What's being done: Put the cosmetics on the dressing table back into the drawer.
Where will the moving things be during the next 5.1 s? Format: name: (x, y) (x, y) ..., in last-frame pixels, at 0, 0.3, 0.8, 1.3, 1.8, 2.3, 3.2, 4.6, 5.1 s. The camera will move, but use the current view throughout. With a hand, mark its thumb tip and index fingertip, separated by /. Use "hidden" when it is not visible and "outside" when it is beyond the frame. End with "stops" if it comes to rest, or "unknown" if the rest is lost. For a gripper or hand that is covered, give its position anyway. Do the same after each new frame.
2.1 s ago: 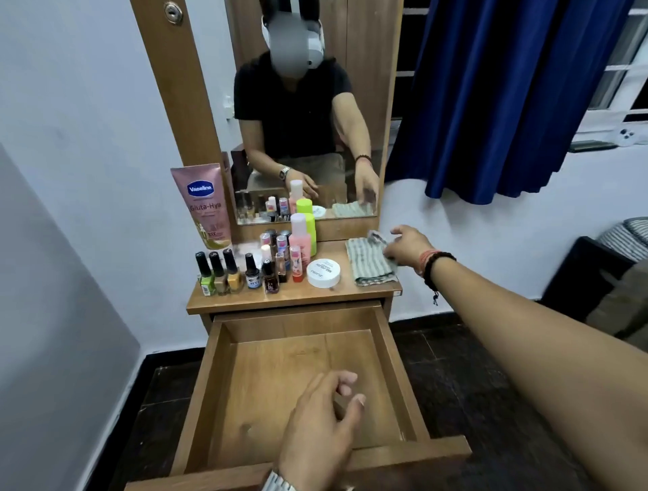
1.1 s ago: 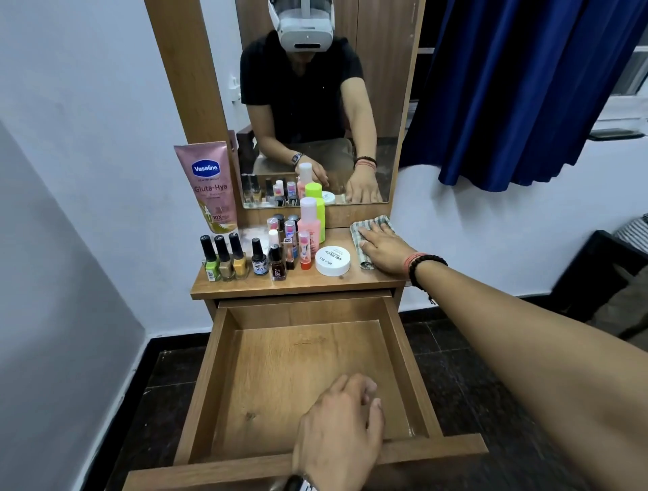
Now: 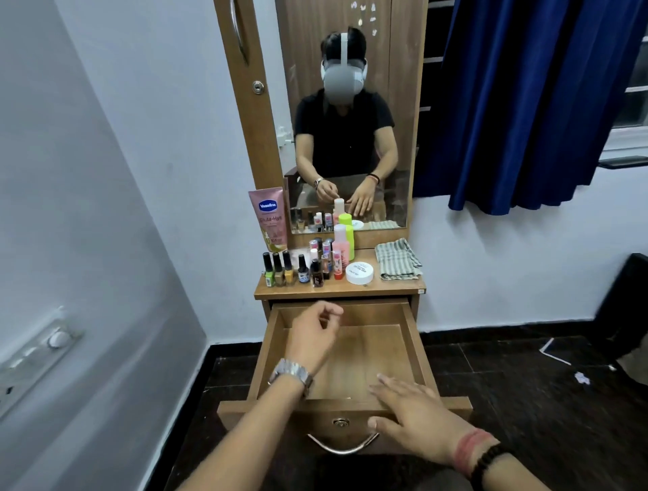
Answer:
pink Vaseline tube: (271, 220) (271, 220) (273, 219) (234, 191) (276, 310) (298, 350) (299, 358) (291, 358) (291, 358)
clear plastic box: (301, 257) (301, 257) (301, 257) (301, 257) (301, 257) (301, 257) (301, 257) (301, 257) (276, 259)
left hand: (335, 316)/(343, 314) (285, 229)/(288, 225) (260, 193)/(264, 188) (210, 161)/(215, 156) (263, 272)/(267, 269) (297, 308)/(301, 309) (307, 370)/(304, 342) unknown
right hand: (367, 416)/(364, 379) (367, 436)/(359, 383) (362, 429)/(352, 382) (374, 447)/(359, 382) (376, 448)/(361, 385) (380, 444)/(360, 388) (387, 442)/(360, 389) unknown

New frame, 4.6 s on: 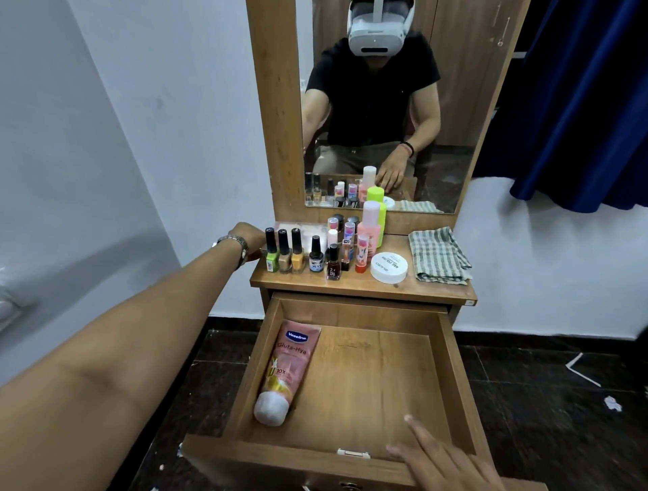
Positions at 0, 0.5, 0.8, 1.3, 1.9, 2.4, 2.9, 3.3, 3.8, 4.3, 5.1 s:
clear plastic box: (303, 237) (272, 238) (247, 240) (187, 242) (390, 367) (405, 365) (406, 360) stops
pink bottle: (370, 226) (370, 226) (370, 226) (370, 226) (370, 226) (370, 226) (370, 226) (370, 226) (370, 226) (372, 228) (394, 199)

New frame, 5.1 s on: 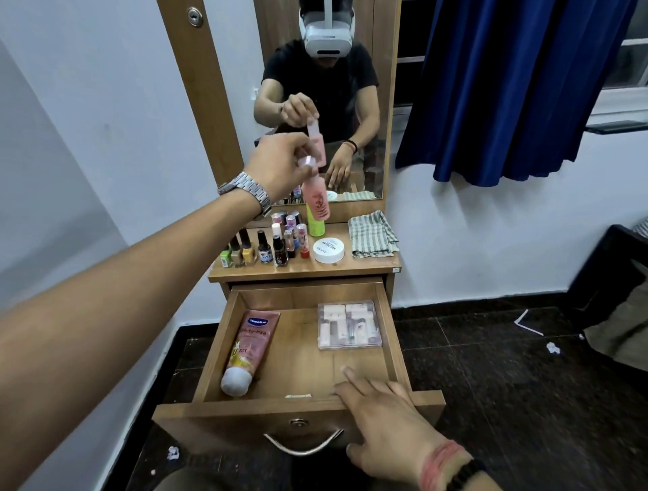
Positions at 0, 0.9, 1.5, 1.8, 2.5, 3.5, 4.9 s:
pink bottle: (315, 190) (352, 355) (357, 357) (318, 336) (298, 334) (311, 327) (308, 329)
left hand: (315, 164)/(314, 153) (326, 352)/(320, 349) (336, 365)/(330, 358) (297, 320)/(297, 314) (299, 300)/(288, 293) (314, 349)/(312, 336) (326, 213)/(317, 195)
right hand: (346, 439)/(324, 381) (345, 442)/(329, 381) (346, 440)/(329, 385) (346, 441)/(327, 380) (346, 440)/(327, 380) (347, 442)/(326, 381) (330, 472)/(332, 434)

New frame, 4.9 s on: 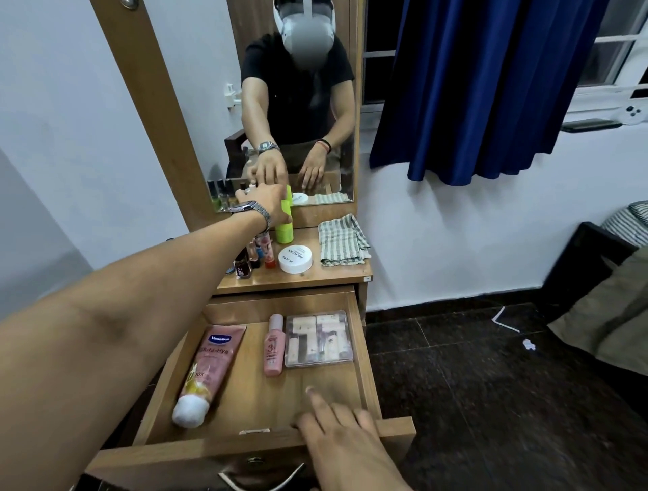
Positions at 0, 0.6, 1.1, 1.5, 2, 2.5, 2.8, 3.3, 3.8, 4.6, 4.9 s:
neon green bottle: (285, 216) (289, 281) (241, 339) (250, 325) (249, 329) (240, 330) stops
round white jar: (296, 258) (296, 258) (296, 258) (296, 258) (296, 258) (296, 258) (299, 260) (306, 291) (239, 391) (248, 370) (250, 366)
left hand: (292, 219)/(282, 199) (297, 283)/(291, 248) (241, 345)/(244, 319) (248, 326)/(253, 300) (254, 326)/(259, 300) (282, 254)/(305, 233) (291, 257)/(304, 243) (306, 311)/(313, 264) (239, 409)/(245, 356) (238, 374)/(248, 354) (240, 369)/(244, 361)
right hand: outside/(291, 474) (311, 480)/(288, 409) (310, 482)/(284, 409) (311, 481)/(282, 410) (311, 481)/(285, 410) (312, 481)/(287, 406) (311, 479)/(285, 405) (310, 481)/(287, 409) stops

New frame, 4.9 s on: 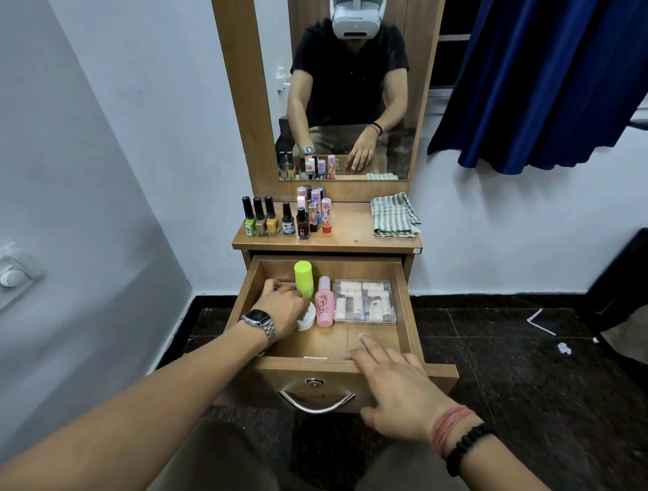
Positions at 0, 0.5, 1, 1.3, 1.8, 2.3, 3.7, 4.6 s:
green nail polish bottle: (249, 219) (249, 219) (249, 219) (249, 219) (249, 219) (249, 219) (363, 304) (389, 319)
left hand: (296, 316)/(299, 310) (295, 314)/(297, 311) (296, 316)/(296, 313) (321, 287)/(310, 290) (292, 158)/(294, 157) (248, 186)/(256, 185) (355, 288)/(368, 289) (379, 303)/(397, 310)
right hand: (359, 406)/(341, 347) (361, 407)/(342, 347) (359, 406)/(340, 349) (359, 407)/(340, 350) (356, 391)/(336, 345) (356, 403)/(333, 348) stops

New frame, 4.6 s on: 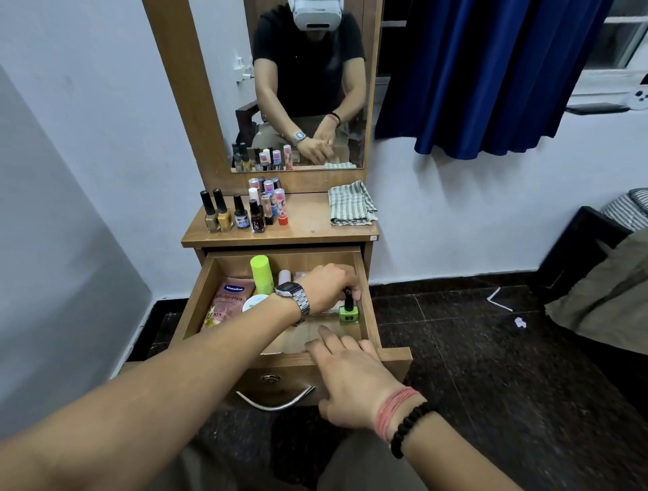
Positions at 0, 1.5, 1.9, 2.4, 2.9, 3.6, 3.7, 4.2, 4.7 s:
beige-brown nail polish bottle: (211, 214) (211, 214) (211, 214) (211, 214) (211, 214) (211, 214) (209, 213) (205, 212) (305, 293)
left hand: (337, 292)/(355, 298) (273, 326)/(274, 330) (273, 325)/(274, 331) (271, 326)/(274, 330) (272, 327)/(277, 331) (202, 201)/(197, 179) (204, 199)/(196, 175) (203, 198)/(196, 194) (302, 289)/(311, 276)

